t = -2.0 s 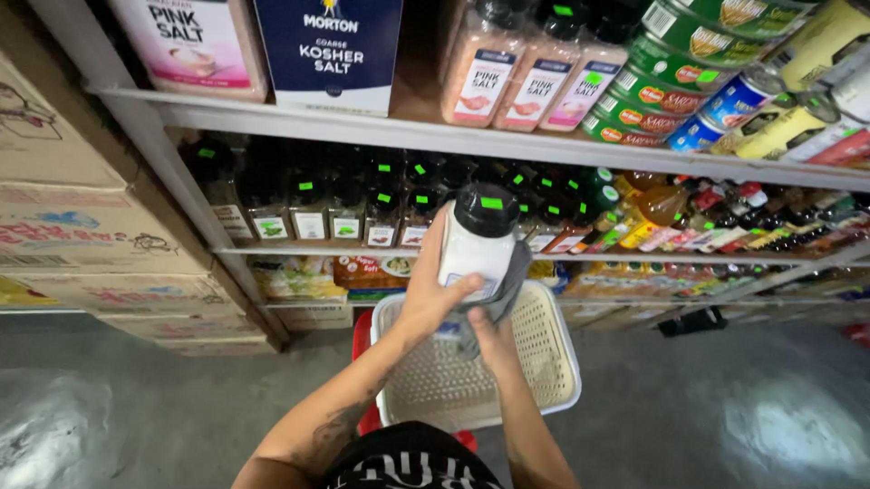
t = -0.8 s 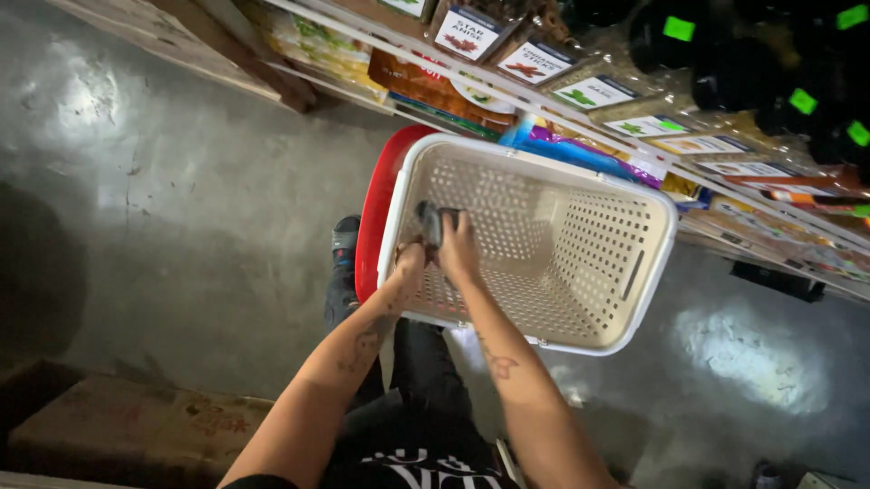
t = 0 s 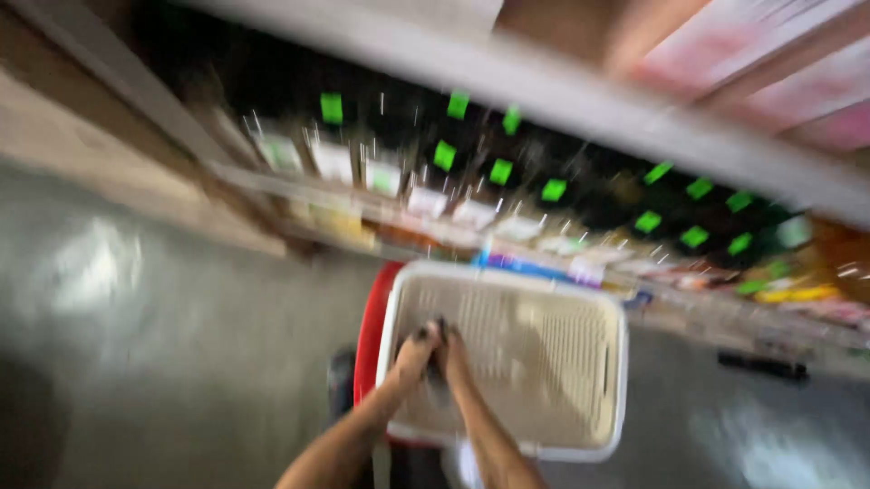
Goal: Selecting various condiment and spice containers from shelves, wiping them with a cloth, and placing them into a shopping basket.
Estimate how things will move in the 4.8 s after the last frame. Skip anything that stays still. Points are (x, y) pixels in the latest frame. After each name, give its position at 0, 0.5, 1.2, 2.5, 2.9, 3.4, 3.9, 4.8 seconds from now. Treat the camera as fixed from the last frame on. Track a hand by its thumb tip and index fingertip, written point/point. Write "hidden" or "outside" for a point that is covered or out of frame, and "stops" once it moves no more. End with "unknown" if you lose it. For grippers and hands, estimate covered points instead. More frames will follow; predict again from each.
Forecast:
gray cloth: (436, 361) (616, 110) outside outside (686, 458) outside (497, 428) (598, 37)
stack of clear bags of brown seasoning: hidden hidden hidden hidden hidden (515, 379) (460, 367) (471, 341)
left hand: (432, 320)/(435, 325) outside unknown
right hand: (445, 325)/(434, 330) (619, 57)/(658, 12) outside unknown

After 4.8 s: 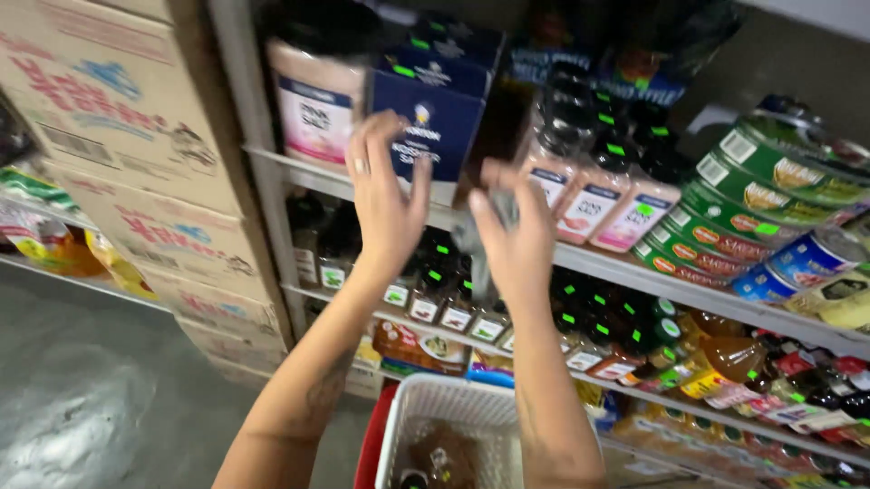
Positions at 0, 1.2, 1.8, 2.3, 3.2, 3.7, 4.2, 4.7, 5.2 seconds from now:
gray cloth: (481, 238) (509, 235) (526, 459) outside outside (505, 449) (497, 344) (485, 190) (509, 218)
navy Morton kosher salt box: (424, 129) (497, 115) (523, 424) (524, 474) outside (506, 465) stops
navy Morton kosher salt box: (451, 48) (451, 48) (451, 48) (451, 48) (451, 48) (451, 48) (451, 48) (444, 91) (447, 165)
left hand: (425, 158)/(399, 121) (461, 164)/(415, 88) (510, 421)/(492, 393) (510, 464)/(509, 445) (503, 486)/(500, 451) (487, 381)/(486, 375) (445, 91)/(446, 40) (434, 118)/(449, 58) (411, 171)/(444, 122)
right hand: (476, 199)/(492, 173) (490, 191)/(620, 114) (526, 473)/(573, 411) outside/(550, 479) outside (491, 400)/(507, 409) (484, 108)/(496, 45) (464, 174)/(505, 78) (482, 217)/(534, 148)

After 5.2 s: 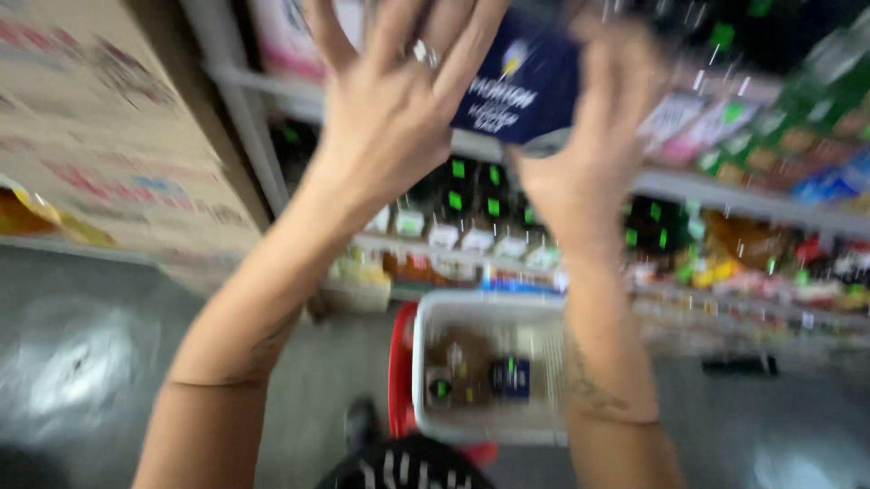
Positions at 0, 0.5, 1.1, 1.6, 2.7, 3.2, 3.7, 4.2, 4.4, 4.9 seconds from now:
gray cloth: (546, 144) (559, 354) hidden hidden (495, 156) (491, 60) (489, 71) (566, 199) (584, 346) (506, 421)
navy Morton kosher salt box: (514, 82) (528, 306) (449, 347) (448, 342) (444, 354) stops
navy Morton kosher salt box: hidden hidden hidden hidden outside outside outside (657, 66) (628, 238) (515, 349)
left hand: (422, 82)/(476, 1) (483, 327)/(509, 257) (431, 353)/(439, 326) (426, 367)/(442, 334) (495, 42)/outside outside outside unknown
right hand: (507, 141)/(596, 42) (529, 346)/(561, 275) (463, 367)/(463, 328) (462, 363)/(461, 326) (505, 79)/(520, 47) outside outside (609, 116)/(760, 68) (619, 300)/(750, 246) (498, 380)/(552, 365)

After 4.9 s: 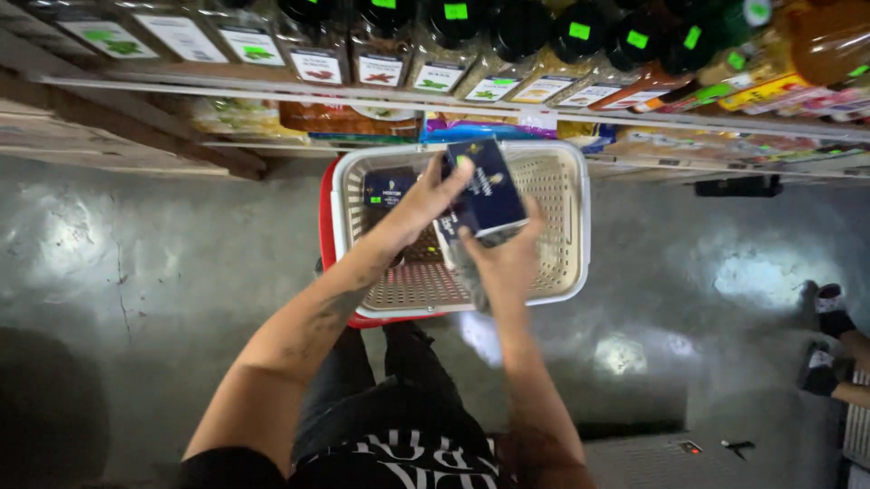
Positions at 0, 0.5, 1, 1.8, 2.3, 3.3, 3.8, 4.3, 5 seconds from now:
gray cloth: (472, 276) (450, 299) (440, 296) outside hidden outside outside outside outside
navy Morton kosher salt box: (480, 194) (458, 227) (436, 239) stops
left hand: (470, 172)/(445, 153) (460, 232)/(441, 195) (440, 259)/(425, 237) unknown
right hand: (461, 230)/(530, 205) (437, 254)/(481, 237) (440, 266)/(456, 254) outside unknown

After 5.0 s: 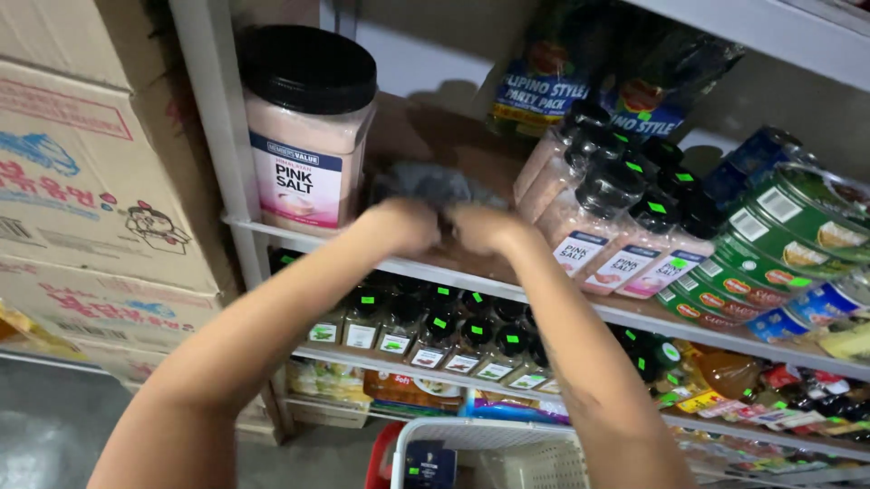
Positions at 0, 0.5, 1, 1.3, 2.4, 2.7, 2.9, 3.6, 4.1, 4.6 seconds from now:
white salt jar with black lid: outside outside outside outside outside outside outside outside (422, 486) (435, 457)
gray cloth: (432, 190) (458, 152) (460, 206) (461, 190) (401, 229) (436, 332) (460, 403) outside (460, 483) hidden
left hand: (437, 238)/(424, 234) (450, 138)/(448, 142) (454, 181)/(450, 180) (460, 186)/(456, 182) unknown
right hand: (463, 232)/(451, 225) (468, 152)/(463, 147) (489, 228)/(478, 218) (471, 236)/(470, 228) (483, 234)/(484, 226) unknown

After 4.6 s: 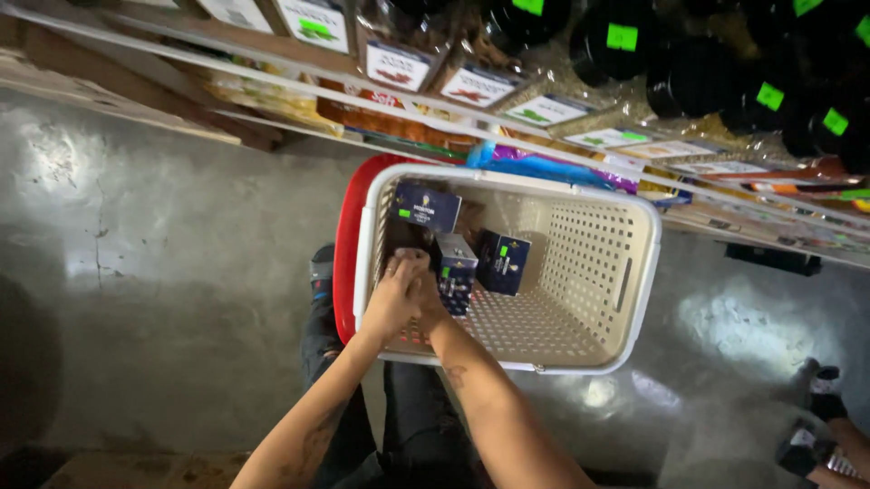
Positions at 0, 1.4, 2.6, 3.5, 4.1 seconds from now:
white salt jar with black lid: (411, 264) outside hidden hidden outside
gray cloth: hidden (591, 311) (587, 355) (603, 303) (689, 269)
left hand: (416, 280)/(411, 254) (429, 176)/(508, 189) (571, 402)/(540, 166) (556, 294)/(559, 163) (507, 224)/(522, 197)
right hand: (396, 265)/(399, 251) (536, 343)/(648, 255) (559, 353)/(659, 235) (602, 298)/(575, 240) (673, 327)/(762, 203)

